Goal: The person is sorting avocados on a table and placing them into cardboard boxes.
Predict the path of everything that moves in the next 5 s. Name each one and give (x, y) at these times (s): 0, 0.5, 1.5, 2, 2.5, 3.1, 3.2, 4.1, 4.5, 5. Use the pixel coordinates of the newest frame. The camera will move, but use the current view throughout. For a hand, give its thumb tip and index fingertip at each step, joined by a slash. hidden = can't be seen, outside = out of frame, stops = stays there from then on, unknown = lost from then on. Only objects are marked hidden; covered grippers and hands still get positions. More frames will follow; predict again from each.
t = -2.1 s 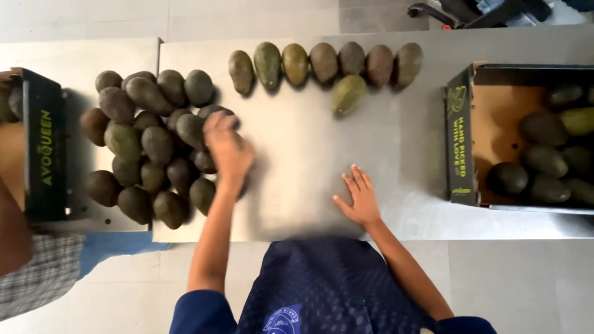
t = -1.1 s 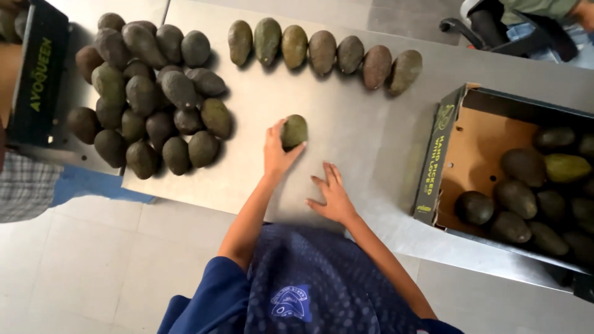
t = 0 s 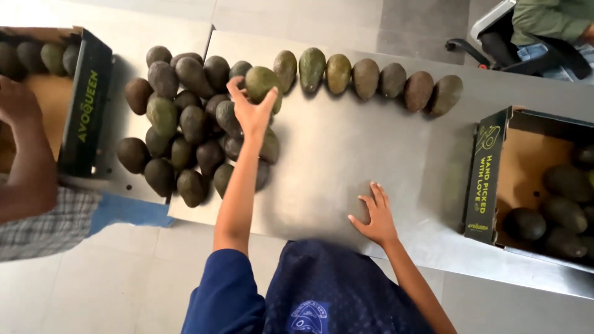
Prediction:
light green avocado: (263, 86) (288, 103) (283, 109) stops
olive pear-shaped avocado: (285, 71) (285, 71) (291, 66) (268, 74) stops
large glossy green avocado: (312, 71) (312, 71) (312, 71) (312, 71) (315, 66) (319, 56) (332, 79) (352, 209) (289, 168) (281, 159)
left hand: (274, 90)/(241, 77) (298, 105)/(281, 83) (294, 83)/(290, 48) (276, 87)/(276, 63) (313, 87)/(307, 49) (325, 80)/(311, 40) (337, 100)/(319, 60) (354, 227)/(335, 199) (273, 245)/(258, 231) (262, 230)/(251, 215)
right hand: (351, 217)/(360, 197) (349, 211)/(361, 194) (350, 211)/(363, 194) (349, 208)/(362, 191) (350, 208)/(362, 192) (349, 209)/(360, 192) (349, 210)/(360, 192) (342, 200)/(343, 192) (278, 161)/(298, 158) (272, 150)/(295, 149)

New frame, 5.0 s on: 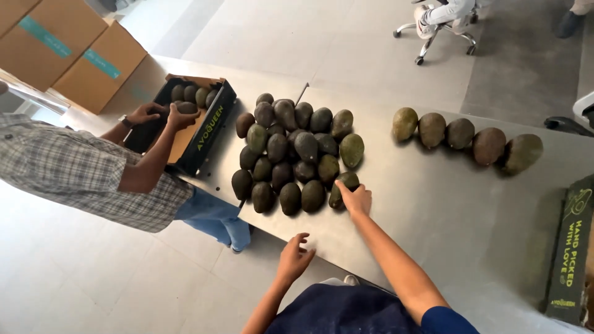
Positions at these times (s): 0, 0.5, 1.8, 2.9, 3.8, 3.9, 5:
yellowish-green avocado: (404, 124) (404, 124) (412, 122) (308, 113) (303, 116) stops
brown avocado: (432, 130) (432, 130) (432, 130) (432, 130) (424, 126) (424, 126) (354, 260)
left hand: (313, 250)/(306, 235) (363, 244)/(357, 230) (415, 137)/(407, 105) (315, 125)/(305, 96) (433, 143)/(433, 108) (430, 145)/(430, 111) (365, 276)/(349, 240)
right hand: (336, 182)/(359, 187) (398, 229)/(414, 219) (456, 286)/(466, 272) (456, 287)/(465, 272) (448, 282)/(461, 269) (451, 283)/(461, 269) (438, 137)/(453, 114)

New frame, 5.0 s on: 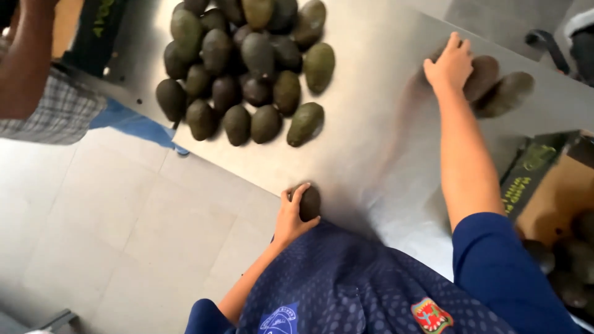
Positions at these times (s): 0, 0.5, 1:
brown avocado: (308, 202) (264, 172) (233, 88)
dark gray-green avocado: (445, 67) (397, 127) (398, 184)
left hand: (318, 220)/(306, 184) (278, 187)/(263, 153) (247, 109)/(232, 66)
right hand: (427, 61)/(455, 33) (381, 131)/(410, 109) (383, 182)/(416, 170)

